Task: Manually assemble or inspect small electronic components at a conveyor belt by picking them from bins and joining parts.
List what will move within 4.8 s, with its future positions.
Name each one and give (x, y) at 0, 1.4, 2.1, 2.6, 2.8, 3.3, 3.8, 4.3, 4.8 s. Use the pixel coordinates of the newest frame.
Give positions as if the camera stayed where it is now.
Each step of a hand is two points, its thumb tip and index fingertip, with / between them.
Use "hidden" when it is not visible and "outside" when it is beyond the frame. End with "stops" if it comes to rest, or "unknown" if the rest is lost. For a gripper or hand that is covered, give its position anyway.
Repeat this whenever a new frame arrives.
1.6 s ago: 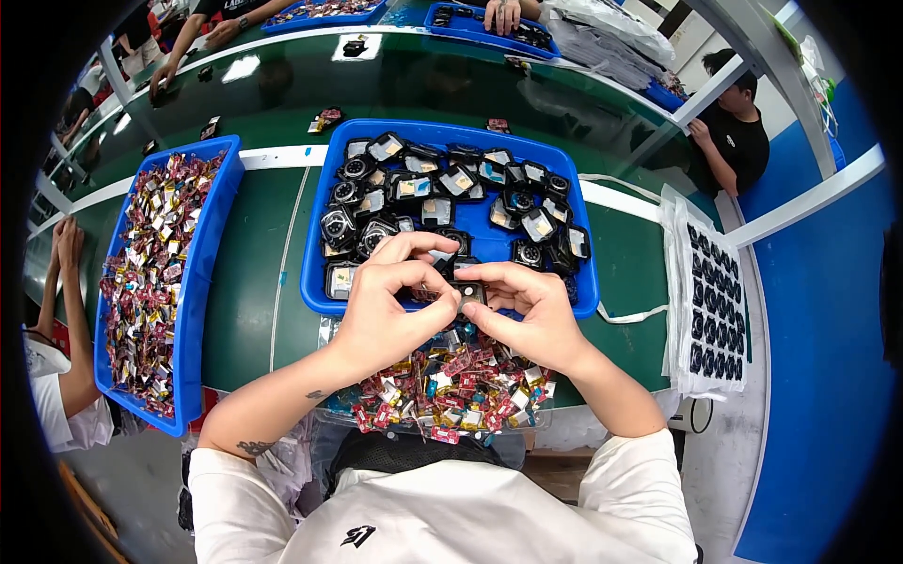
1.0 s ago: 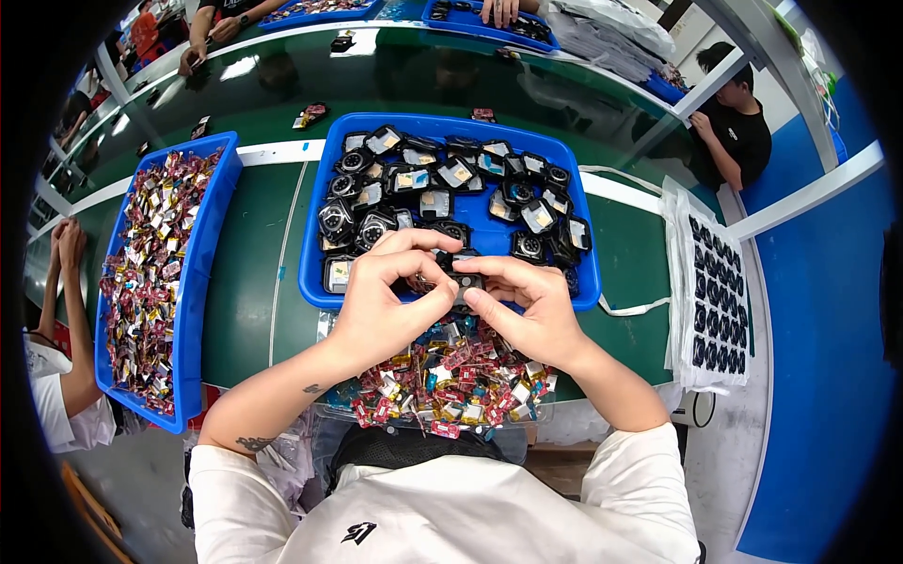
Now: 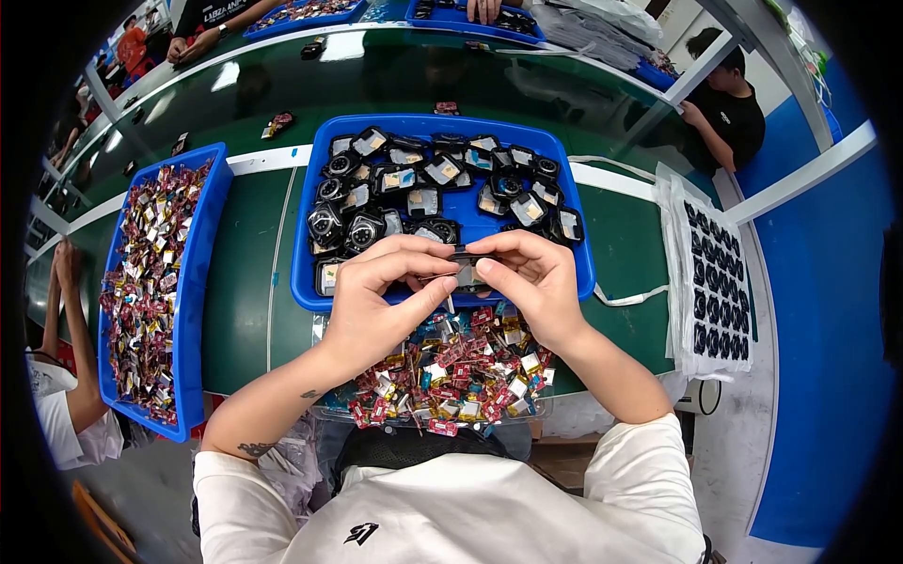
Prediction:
black watch case with red circuit board: (467, 271) (463, 271) (594, 139) (544, 141) stops
red circuit board with battery: hidden hidden hidden hidden hidden (482, 311) (524, 287) (469, 306) (478, 283)
left hand: (446, 283)/(453, 267) (448, 282)/(426, 277) (454, 279)/(431, 307) (439, 255)/(428, 258) (449, 259)/(434, 275) (462, 317)/(470, 290) (463, 329)/(471, 301) (464, 315)/(428, 301) (447, 307)/(477, 289)
right hand: (483, 265)/(473, 248) (473, 285)/(481, 267) (601, 129)/(601, 131) (518, 293)/(508, 261) (503, 319)/(490, 304) (500, 321)/(497, 310) (536, 297)/(546, 285) (483, 308)/(474, 288) (501, 288)/(513, 269)

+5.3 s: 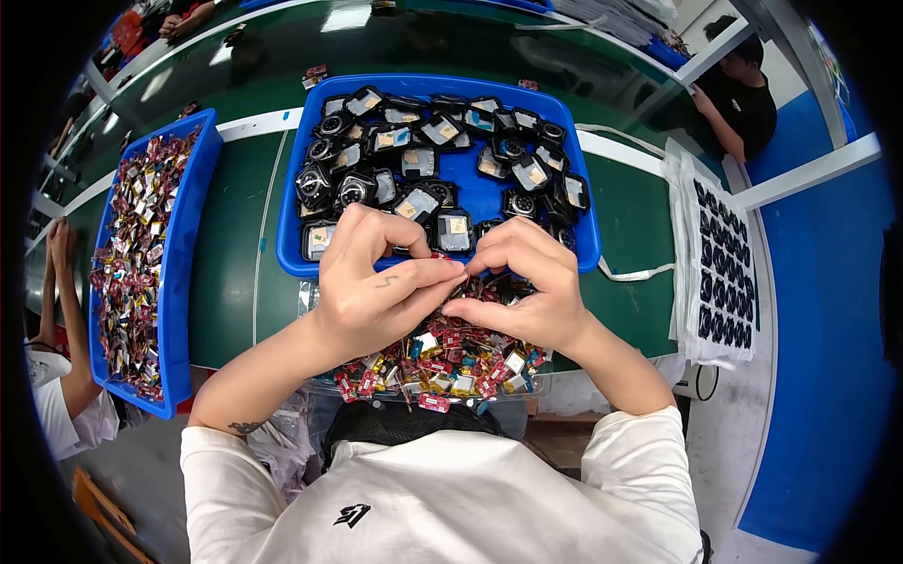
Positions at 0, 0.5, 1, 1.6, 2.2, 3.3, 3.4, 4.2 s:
red circuit board with battery: (443, 259) (445, 262) (448, 262) (460, 268) (394, 218) (396, 246) (397, 247) (427, 240)
black watch case: hidden hidden hidden hidden hidden (443, 237) (443, 238) (462, 236)
left hand: (446, 274)/(448, 264) (444, 273)/(456, 252) (450, 269)/(446, 257) (451, 274)/(454, 268) (420, 216)/(425, 213) (434, 248)/(431, 241) (434, 248)/(431, 241) (443, 251)/(440, 229)
right hand: (458, 299)/(476, 267) (482, 265)/(478, 252) (476, 266)/(487, 256) (482, 268)/(483, 262) (526, 215)/(516, 180) (459, 251)/(446, 219) (458, 252)/(446, 220) (481, 224)/(476, 209)

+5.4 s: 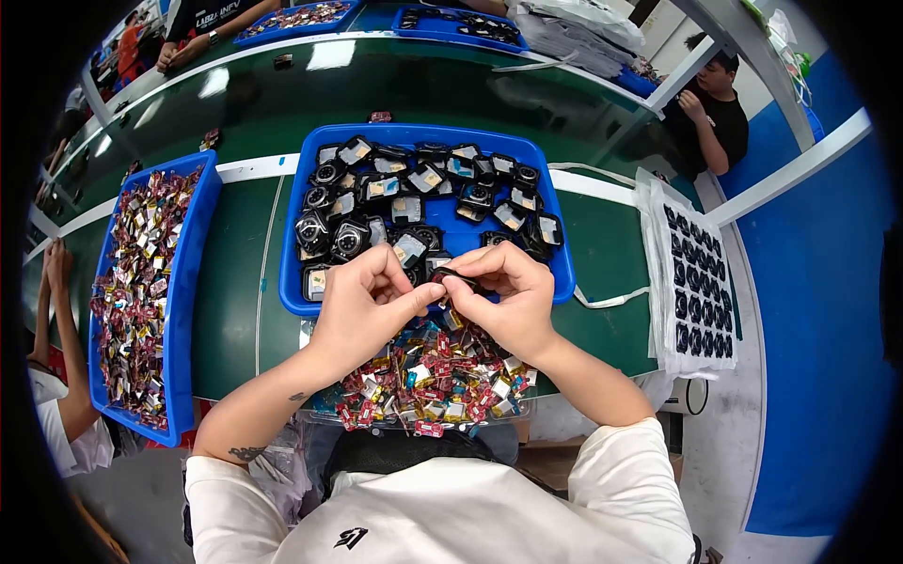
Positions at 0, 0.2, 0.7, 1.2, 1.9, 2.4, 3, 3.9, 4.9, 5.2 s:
red circuit board with battery: (439, 283) (497, 166) (543, 137) (512, 143) stops
black watch case: (451, 278) (502, 176) (544, 143) (507, 140) stops
left hand: (432, 286)/(401, 292) (422, 276)/(406, 289) (422, 273)/(418, 277) (424, 270)/(414, 255) (436, 298)/(429, 299) (437, 309)/(429, 300) (426, 288)/(418, 283) (422, 281)/(416, 277) (429, 286)/(426, 274) (429, 297)/(429, 285)
right hand: (449, 282)/(459, 270) (511, 161)/(508, 147) (555, 128)/(557, 133) (483, 323)/(482, 307) (450, 309)/(448, 284) (445, 319)/(437, 282) (449, 323)/(447, 287) (455, 323)/(461, 292) (462, 292)/(466, 274) (458, 299)/(456, 285)

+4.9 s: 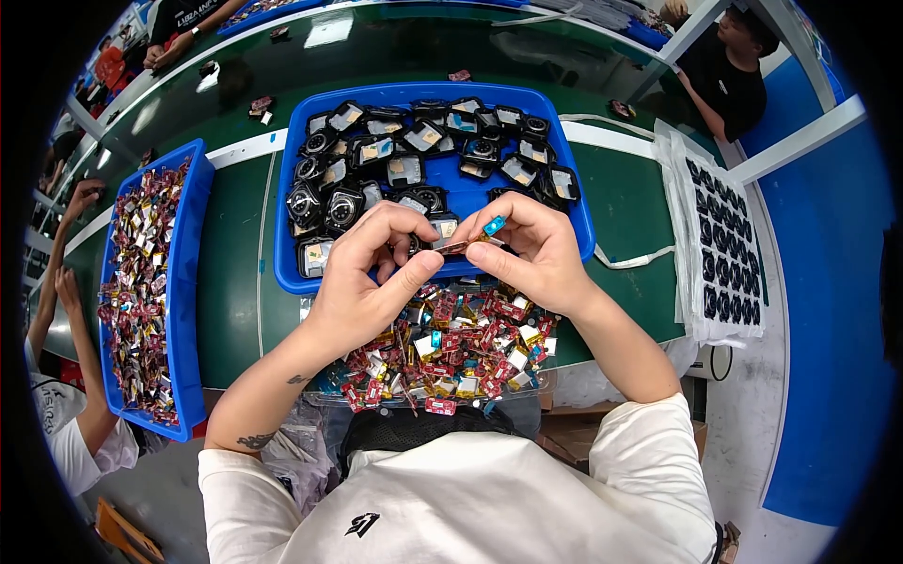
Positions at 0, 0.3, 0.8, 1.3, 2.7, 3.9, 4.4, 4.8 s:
red circuit board with battery: (451, 248) (445, 261) (423, 259) (391, 264) (353, 242) (367, 258) (366, 259) (386, 253)
black watch case: (443, 228) (443, 228) (443, 228) (443, 228) (443, 236) (431, 241) (427, 244) (433, 237)
left hand: (432, 253)/(429, 239) (433, 265)/(433, 251) (435, 269)/(424, 259) (438, 272)/(435, 261) (406, 235)/(409, 239) (419, 250)/(414, 246) (418, 249)/(412, 245) (426, 249)/(420, 239)
right hand: (469, 257)/(474, 236) (466, 266)/(462, 250) (472, 267)/(464, 250) (470, 266)/(463, 252) (454, 238)/(451, 214) (446, 260)/(426, 228) (438, 256)/(420, 228) (449, 233)/(433, 212)

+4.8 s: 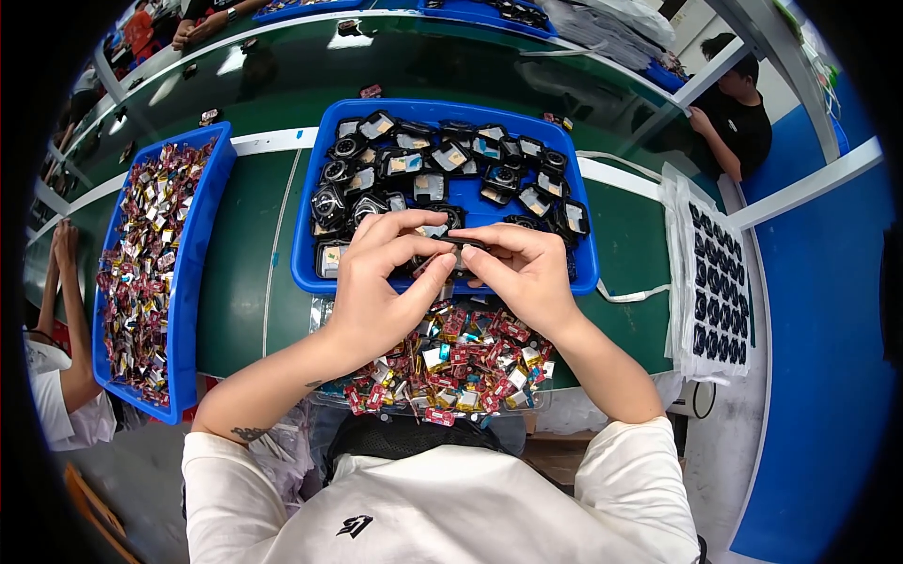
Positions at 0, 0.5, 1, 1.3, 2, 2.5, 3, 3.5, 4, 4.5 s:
red circuit board with battery: (423, 262) (459, 248) (468, 251) (476, 247) (624, 134) (622, 136) (616, 142) stops
black watch case: (461, 254) (470, 250) (479, 252) (480, 249) (625, 139) (623, 141) (616, 146) stops
left hand: (445, 264)/(440, 254) (443, 258)/(437, 250) (442, 259)/(430, 250) (446, 257)/(425, 258) (454, 279)/(430, 282) (444, 254)/(414, 288) (413, 217)/(414, 252) (417, 220)/(415, 254) (443, 267)/(444, 273) (446, 263)/(437, 259)
right hand: (468, 251)/(455, 230) (473, 242)/(465, 228) (463, 258)/(463, 238) (463, 260)/(466, 240) (633, 128)/(630, 139) (605, 143)/(606, 141) (441, 313)/(433, 301) (439, 311)/(427, 299) (464, 285)/(460, 264) (468, 273)/(473, 262)

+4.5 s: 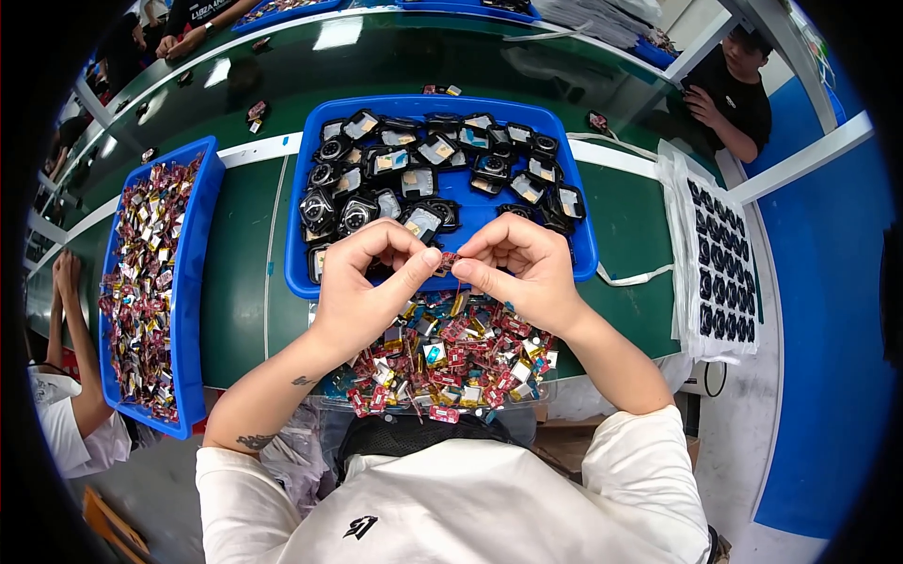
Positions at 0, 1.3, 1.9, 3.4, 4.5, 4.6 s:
red circuit board with battery: (446, 262) (416, 256) (418, 261) (400, 266) (422, 255) (422, 254)
right hand: (461, 268)/(465, 257) (471, 257)/(466, 241) (476, 239)/(479, 225) (463, 275)/(449, 244) (468, 252)/(463, 237) (470, 250)/(466, 236)

